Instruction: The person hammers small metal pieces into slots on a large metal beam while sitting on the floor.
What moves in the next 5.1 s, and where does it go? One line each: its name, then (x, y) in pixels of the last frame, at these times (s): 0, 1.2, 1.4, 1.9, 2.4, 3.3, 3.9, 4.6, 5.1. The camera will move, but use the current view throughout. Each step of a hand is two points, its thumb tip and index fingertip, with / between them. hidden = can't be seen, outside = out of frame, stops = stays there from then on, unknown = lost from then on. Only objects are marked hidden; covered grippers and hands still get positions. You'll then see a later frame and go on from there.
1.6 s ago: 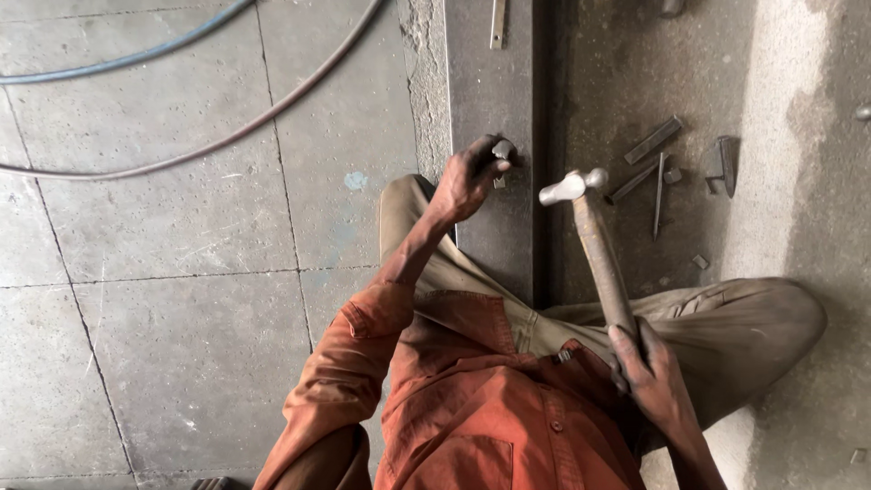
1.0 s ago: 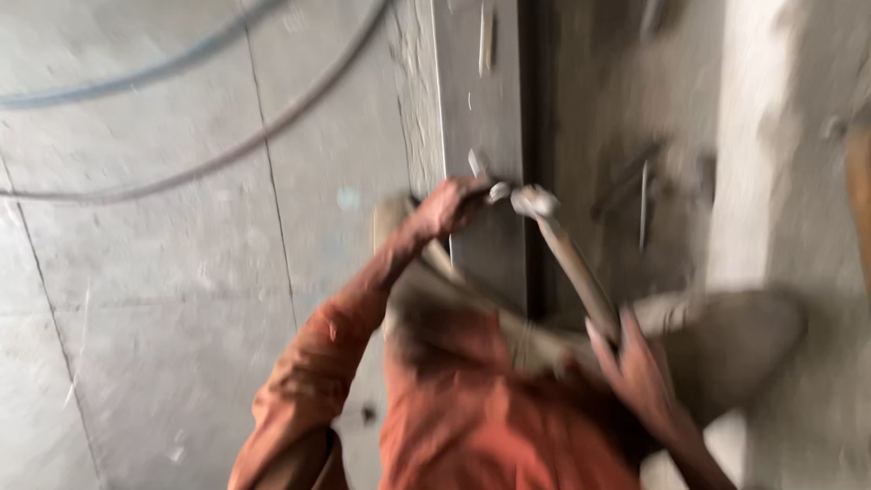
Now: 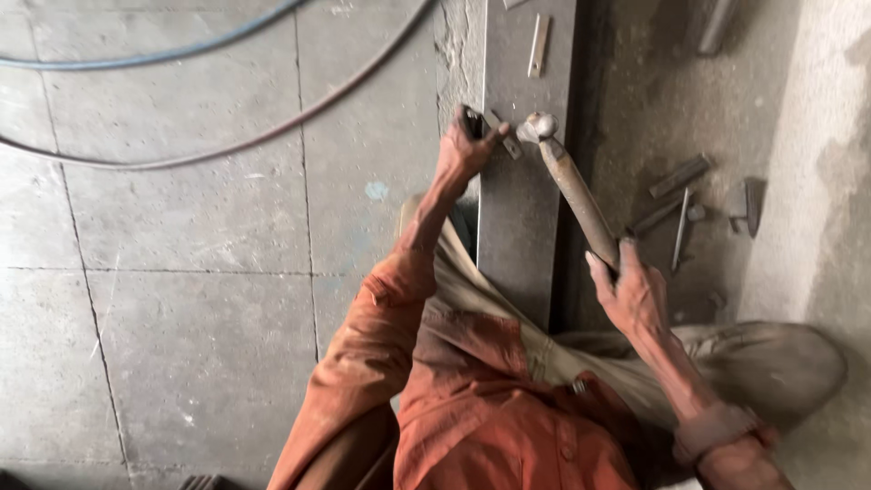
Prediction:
ball-peen hammer with worn grey wooden handle: (578, 201) (593, 228) (571, 252) (555, 333) (555, 333) (556, 306) (561, 302) (617, 227) (626, 230)
small flat metal strip with hole: (504, 136) (525, 136) (525, 136) (525, 136) (525, 136) (525, 136) (525, 136) (525, 136) (508, 125)
short tapered steel punch: (471, 122) (515, 115) (523, 97) (605, 190) (696, 292) stops
left hand: (507, 125)/(468, 109) (535, 121)/(494, 89) (529, 116)/(502, 84) (531, 166)/(502, 163) (498, 184)/(489, 179) (514, 146)/(513, 137) (514, 158)/(513, 144) (515, 152)/(510, 141) (508, 157)/(509, 144)
right hand: (590, 262)/(612, 253) (597, 284)/(619, 280) (598, 307)/(628, 288) (674, 270)/(674, 272) (669, 256)/(680, 252) (552, 348)/(578, 308) (565, 334)/(587, 308) (599, 255)/(618, 233) (624, 273)/(650, 229)

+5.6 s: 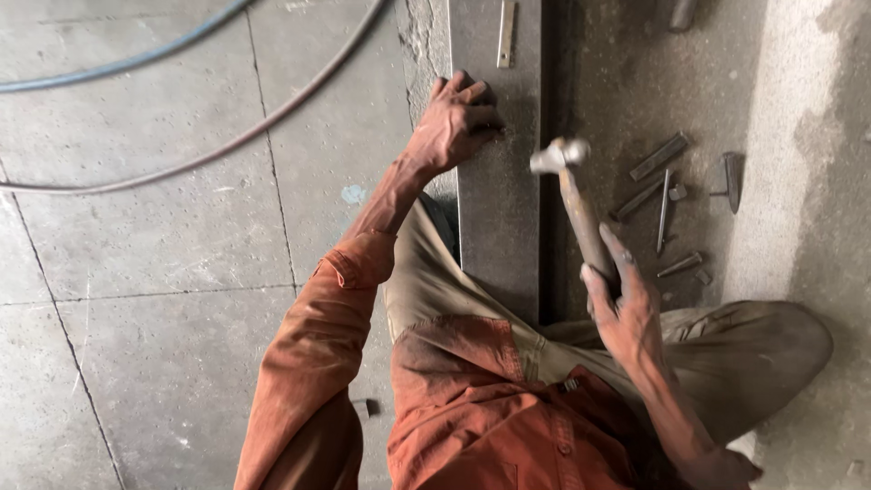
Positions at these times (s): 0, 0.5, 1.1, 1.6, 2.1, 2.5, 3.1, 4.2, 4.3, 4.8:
ball-peen hammer with worn grey wooden handle: (585, 229) (563, 186) (572, 181) (536, 332) (548, 340) (548, 340) (548, 340) (836, 284) (737, 236) (591, 175)
small flat metal strip with hole: hidden hidden hidden (499, 143) (555, 177) (461, 182) (474, 149) (518, 103) (516, 114) (533, 96)
small hollow steel nut: (678, 192) (678, 192) (678, 192) (678, 192) (678, 192) (692, 191) hidden (507, 149) stops
left hand: (500, 137)/(501, 126) (496, 134)/(492, 121) (491, 133)/(493, 112) (484, 118)/(516, 138) (528, 149)/(562, 155) (441, 187)/(442, 171) (462, 149)/(462, 156) (500, 97)/(492, 93) (497, 101)/(488, 99) (508, 93)/(500, 97)
right hand: (587, 274)/(605, 233) (574, 231)/(583, 196) (578, 225)/(589, 186) (556, 334)/(548, 310) (576, 315)/(572, 297) (665, 186)/(687, 175) (537, 263)/(555, 233) (641, 239)/(649, 235) (594, 202)/(605, 200) (568, 188)/(582, 181)

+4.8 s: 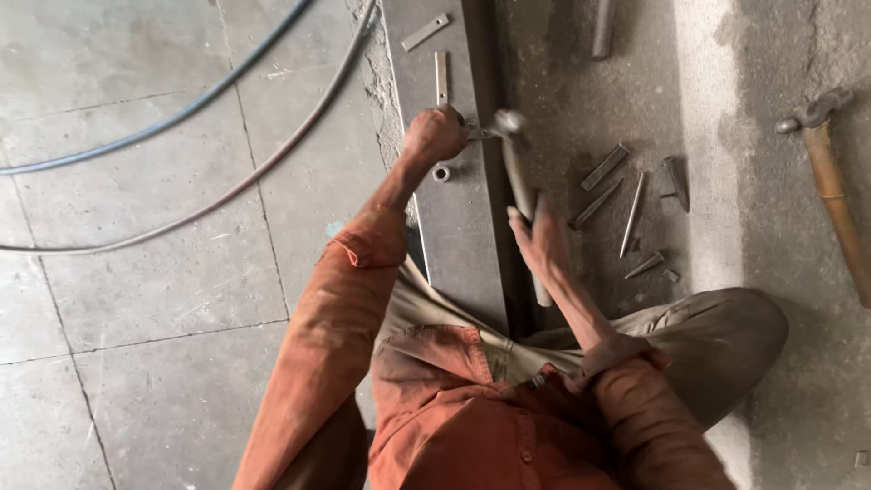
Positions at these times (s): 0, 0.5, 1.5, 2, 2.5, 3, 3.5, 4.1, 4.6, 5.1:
ball-peen hammer with worn grey wooden handle: (521, 191) (514, 175) (504, 304) (512, 307) (511, 292) (511, 292) (511, 292) (511, 292) (506, 300) (481, 157)
small flat metal strip with hole: (479, 133) (406, 143) (502, 160) hidden hidden hidden hidden (443, 139) (443, 150) (437, 146)
left hand: (459, 134)/(454, 139) (381, 144)/(381, 158) (458, 173)/(474, 140) (437, 168)/(433, 146) (440, 158)/(439, 151) (436, 175)/(436, 167) (389, 218)/(392, 215) (395, 165)/(391, 155) (397, 126)/(401, 145) (402, 119)/(395, 131)
right hand: (510, 206)/(526, 200) (522, 213)/(541, 210) (494, 307)/(518, 296) (510, 299)/(518, 289) (509, 181)/(506, 181) (520, 146)/(520, 146) (507, 170)/(510, 169) (438, 154)/(442, 138) (504, 298)/(517, 271) (489, 181)/(484, 134)

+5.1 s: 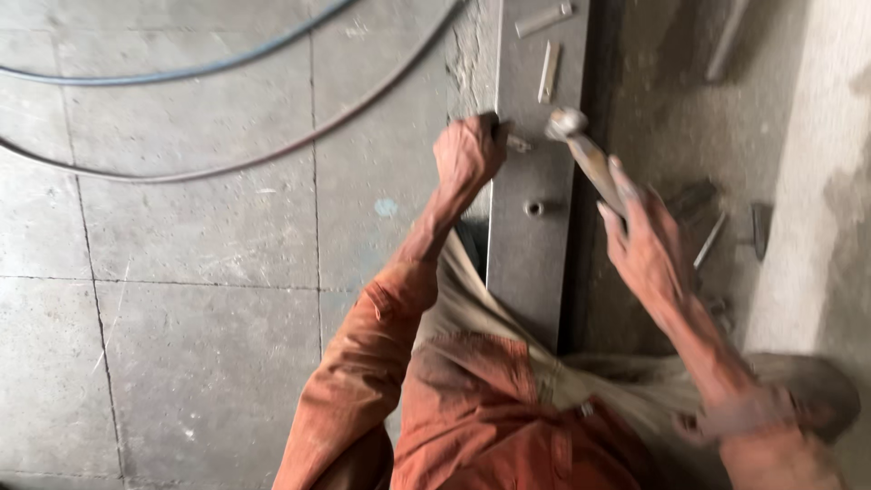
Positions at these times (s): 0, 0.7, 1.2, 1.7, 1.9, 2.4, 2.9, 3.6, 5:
ball-peen hammer with worn grey wooden handle: (606, 188) (572, 352) (569, 352) (623, 252) (677, 245) (688, 253) (621, 296) (577, 357) (577, 357)
small flat metal strip with hole: (513, 142) (512, 147) (489, 153) (530, 151) (576, 158) (565, 167) (553, 167) (740, 123) (740, 123)
left hand: (511, 118)/(496, 127) (502, 131)/(485, 154) (475, 156)/(476, 149) (511, 152)/(502, 168) (565, 149)/(542, 151) (569, 160)/(543, 165) (571, 163)/(538, 173) (509, 212)/(511, 211) (486, 141)/(483, 134)
right hand: (596, 211)/(612, 162) (568, 345)/(572, 315) (569, 345)/(573, 322) (627, 285)/(643, 239) (667, 257)/(700, 216) (667, 266)/(706, 238) (614, 304)/(625, 280) (736, 252)/(742, 242) (535, 117)/(547, 108)

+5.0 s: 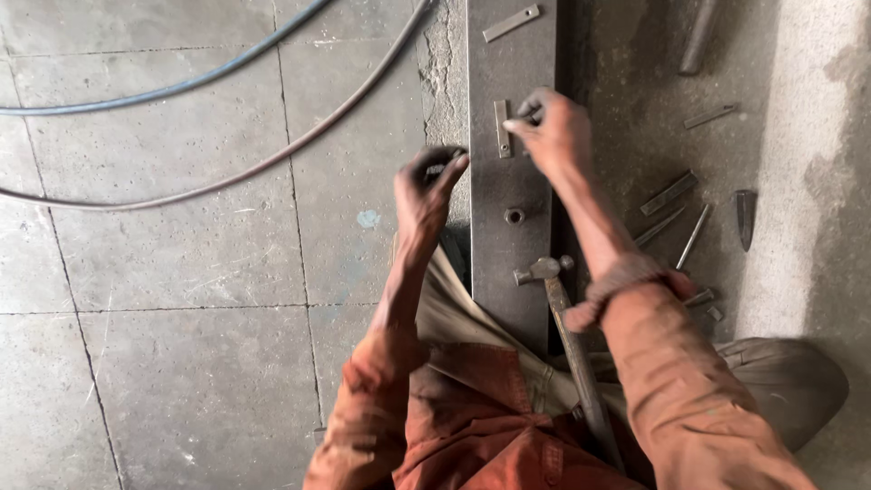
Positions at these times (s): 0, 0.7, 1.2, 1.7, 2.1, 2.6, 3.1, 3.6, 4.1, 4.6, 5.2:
ball-peen hammer with worn grey wooden handle: (574, 354) (581, 347) (571, 200) (588, 193) (565, 184) (643, 254) (621, 313) (592, 277) (624, 288) (684, 300) (658, 269)
small flat metal strip with hole: (504, 128) (502, 130) (504, 119) (508, 117) (505, 96) (505, 132) (497, 217) (503, 214) (506, 213) (544, 184) (530, 169)
left hand: (466, 161)/(462, 153) (503, 146)/(503, 140) (505, 154)/(505, 140) (504, 154)/(507, 139) (502, 144)/(500, 127) (485, 146)/(509, 126) (492, 213)/(491, 217) (495, 211)/(491, 211) (498, 204)/(490, 201) (532, 179)/(523, 195) (533, 165)/(512, 169)
right hand: (512, 129)/(524, 119) (575, 351)/(580, 345) (571, 232)/(585, 190) (583, 223)/(596, 183) (577, 220)/(583, 181) (605, 295)/(629, 255) (611, 345)/(627, 339) (609, 315)/(630, 310) (634, 328)/(654, 308) (657, 342)/(675, 331) (621, 283)/(621, 282)

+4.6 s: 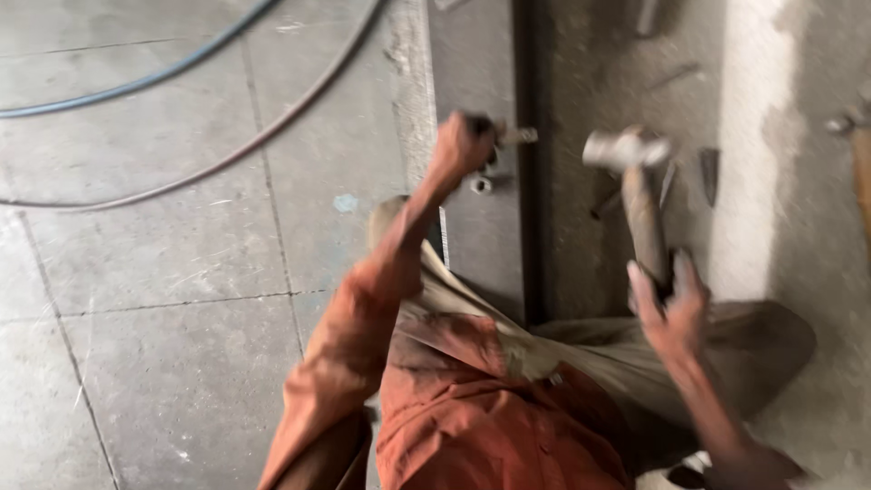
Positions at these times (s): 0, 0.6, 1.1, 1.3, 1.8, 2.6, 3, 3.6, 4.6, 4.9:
ball-peen hammer with worn grey wooden handle: (645, 229) (625, 205) (633, 213) (557, 146) (466, 97) (536, 325) (536, 325) (536, 325) (536, 325) (533, 314)
small flat metal strip with hole: (514, 135) (501, 125) (402, 108) (433, 102) (439, 86) (530, 151) (656, 52) stops
small flat metal strip with hole: outside outside outside outside outside outside outside (476, 52) (463, 64) (467, 63)
left hand: (498, 125)/(492, 144) (502, 117)/(484, 124) (395, 103)/(396, 118) (415, 91)/(412, 108) (415, 79)/(417, 99) (509, 155)/(525, 135) (480, 9)/outside (465, 59)/(472, 20) (463, 109)/(466, 100) (477, 71)/(470, 63)
right hand: (624, 277)/(643, 267) (592, 227)/(593, 227) (612, 243)/(627, 234) (579, 197)/(590, 150) (518, 136)/(514, 98) (561, 235)/(567, 201) (684, 140)/(696, 137) (647, 235)/(671, 238) (538, 299)/(548, 270) (528, 319)/(542, 291)

